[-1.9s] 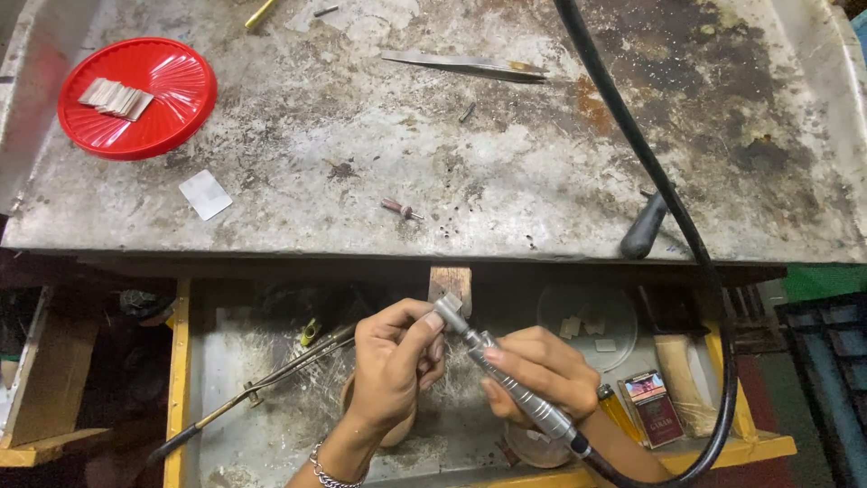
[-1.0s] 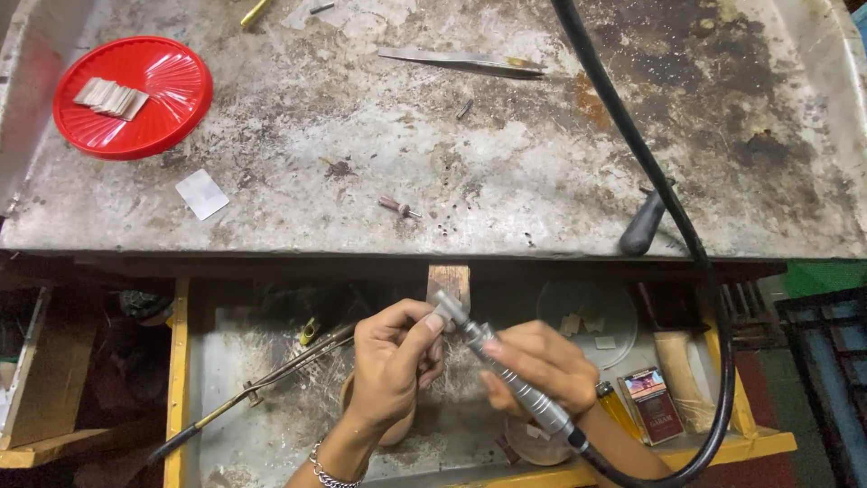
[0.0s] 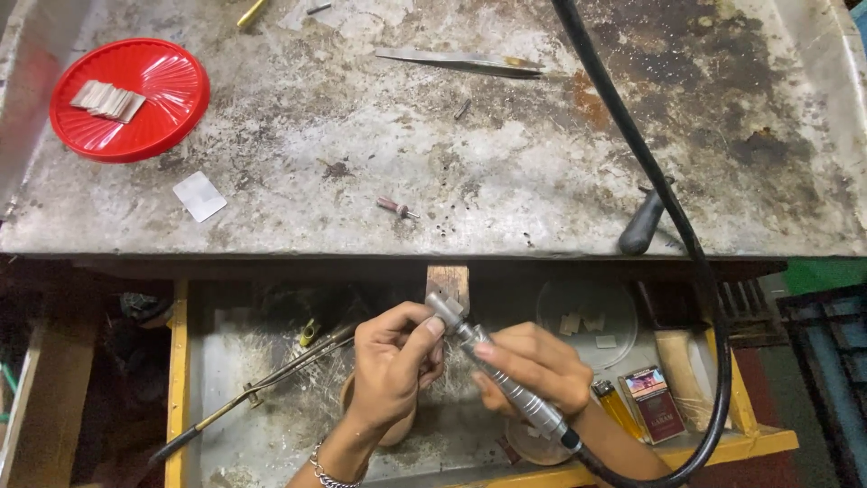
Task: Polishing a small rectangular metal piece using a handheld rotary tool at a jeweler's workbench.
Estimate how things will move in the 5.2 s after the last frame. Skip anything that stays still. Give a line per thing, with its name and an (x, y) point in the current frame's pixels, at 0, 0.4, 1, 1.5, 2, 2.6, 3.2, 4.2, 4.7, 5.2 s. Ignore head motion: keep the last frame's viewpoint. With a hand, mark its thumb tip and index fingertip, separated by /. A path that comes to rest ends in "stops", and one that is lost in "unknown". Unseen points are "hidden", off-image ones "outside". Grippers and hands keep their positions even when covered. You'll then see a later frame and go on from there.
small rectangular metal piece: (448, 308) (449, 310) (444, 313) (447, 310) (435, 288) (446, 299) stops
silver rotary tool with black flexible shaft: (512, 388) (513, 385) (518, 382) (518, 392) (553, 384) (545, 396) (540, 389) (531, 393) (537, 387) (528, 389)
left hand: (438, 322)/(445, 337) (440, 321)/(446, 335) (439, 317)/(448, 333) (434, 318)/(441, 335) (426, 294)/(440, 314) (440, 305)/(449, 324) (440, 307)/(451, 324) (438, 308)/(449, 327) stops
right hand: (471, 374)/(480, 350) (475, 365)/(482, 346) (480, 359)/(485, 340) (473, 373)/(479, 350) (514, 376)/(525, 344) (499, 377)/(514, 351) (496, 371)/(509, 345) (488, 372)/(502, 350) (494, 366)/(507, 341) (483, 372)/(497, 352)

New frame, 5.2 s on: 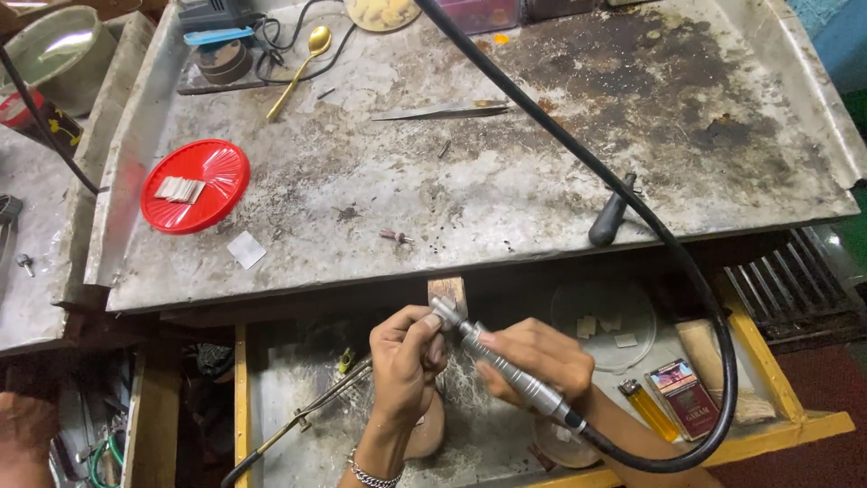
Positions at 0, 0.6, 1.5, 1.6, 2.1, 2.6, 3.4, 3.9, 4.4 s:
silver rotary tool with black flexible shaft: (516, 371) (522, 371) (558, 355) (552, 355) (531, 363) (531, 354) (518, 358) (520, 360) (526, 363)
right hand: (478, 362)/(483, 339) (485, 359)/(490, 337) (522, 350)/(532, 324) (519, 345)/(527, 323) (500, 357)/(508, 329) (502, 346)/(506, 320) (489, 351)/(491, 326) (487, 359)/(493, 330) (493, 360)/(499, 332)

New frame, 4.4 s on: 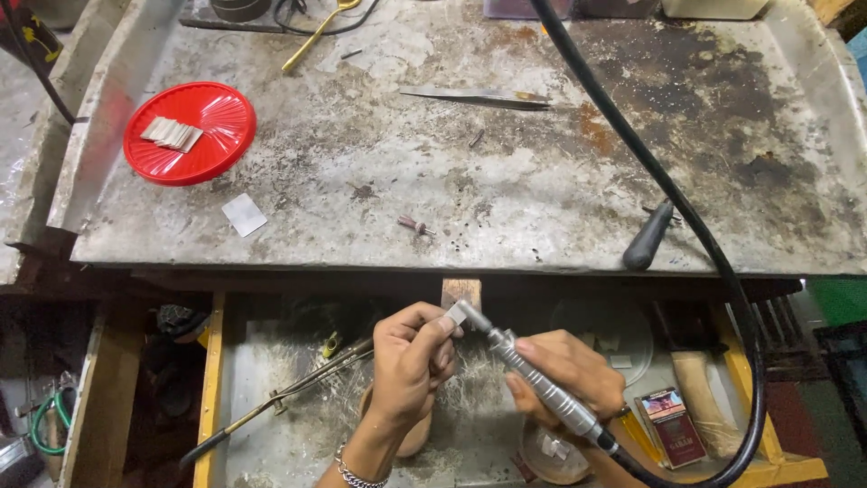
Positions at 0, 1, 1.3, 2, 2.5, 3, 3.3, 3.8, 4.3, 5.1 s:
silver rotary tool with black flexible shaft: (545, 385) (538, 370) (533, 380) (544, 369) (551, 375) (545, 379) (534, 380) (528, 379) (534, 377) (531, 369)
right hand: (507, 376)/(519, 348) (505, 354)/(513, 331) (496, 381)/(507, 343) (513, 358)/(526, 336) (516, 370)/(531, 337) (509, 375)/(522, 343) (499, 379)/(511, 345) (492, 370)/(504, 345) (499, 368)/(510, 345) (493, 362)/(506, 335)

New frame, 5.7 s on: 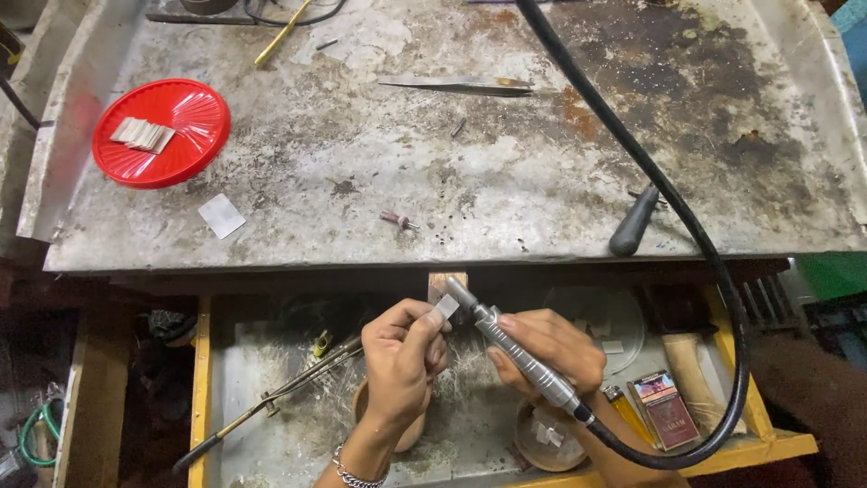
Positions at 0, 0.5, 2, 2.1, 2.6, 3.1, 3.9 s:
right hand: (489, 350)/(502, 324) (493, 357)/(505, 334) (500, 361)/(513, 331) (500, 358)/(511, 330) (492, 373)/(503, 337) (499, 355)/(510, 334) (478, 355)/(492, 333)

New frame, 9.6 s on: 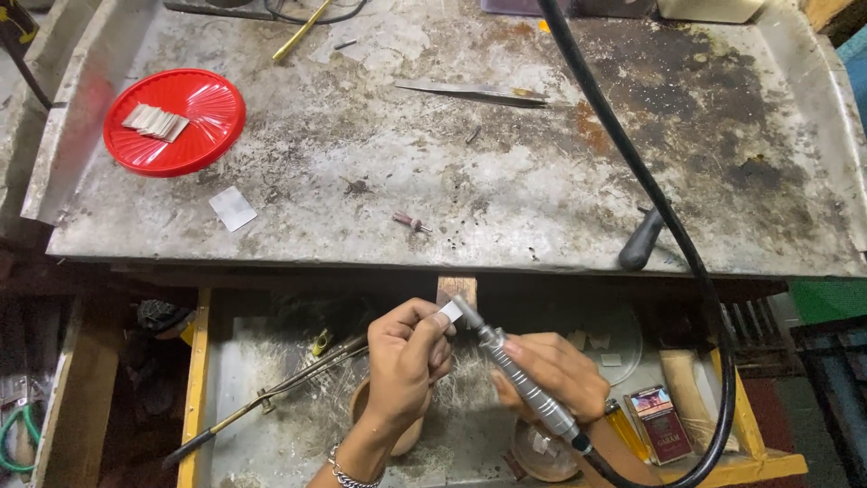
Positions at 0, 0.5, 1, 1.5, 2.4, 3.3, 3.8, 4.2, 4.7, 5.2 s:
small rectangular metal piece: (451, 310) (450, 312) (448, 312) (449, 312) (454, 311) (500, 364) (506, 357) (501, 347) (494, 349) (463, 314)
silver rotary tool with black flexible shaft: (526, 384) (518, 387) (520, 387) (520, 386) (510, 386) (575, 372) (570, 370) (559, 364) (560, 366) (557, 379)
left hand: (443, 313)/(447, 337) (443, 313)/(447, 338) (443, 314)/(447, 338) (443, 315)/(447, 339) (444, 318)/(446, 338) (487, 369)/(491, 391) (486, 360)/(497, 354) (503, 367)/(505, 370) (492, 353)/(497, 365) (458, 320)/(470, 339)
right hand: (493, 372)/(510, 355) (481, 372)/(497, 350) (485, 374)/(500, 353) (488, 372)/(501, 353) (478, 374)/(491, 355) (521, 365)/(549, 366) (518, 367)/(543, 360) (510, 355)/(527, 346) (514, 360)/(530, 348) (528, 379)/(532, 348)

